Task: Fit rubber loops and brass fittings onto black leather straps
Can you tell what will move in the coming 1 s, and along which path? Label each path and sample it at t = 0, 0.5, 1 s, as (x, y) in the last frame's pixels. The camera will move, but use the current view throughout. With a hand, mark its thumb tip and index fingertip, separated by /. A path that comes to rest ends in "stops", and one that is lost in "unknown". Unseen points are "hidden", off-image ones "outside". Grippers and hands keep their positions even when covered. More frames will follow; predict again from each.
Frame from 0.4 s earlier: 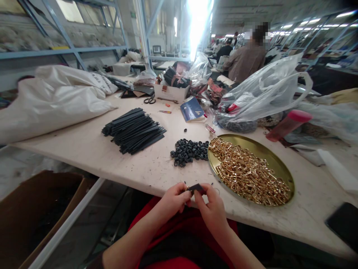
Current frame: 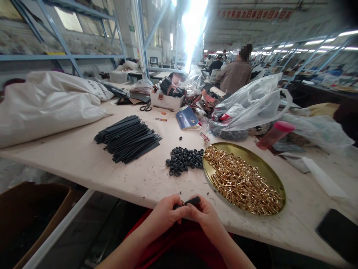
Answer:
black leather strap: (190, 203) (184, 189) (182, 177)
left hand: (190, 209)/(182, 213) (183, 191)/(183, 195) (183, 178)/(184, 182)
right hand: (186, 205)/(189, 208) (197, 164)/(197, 164) (197, 167)/(197, 167)

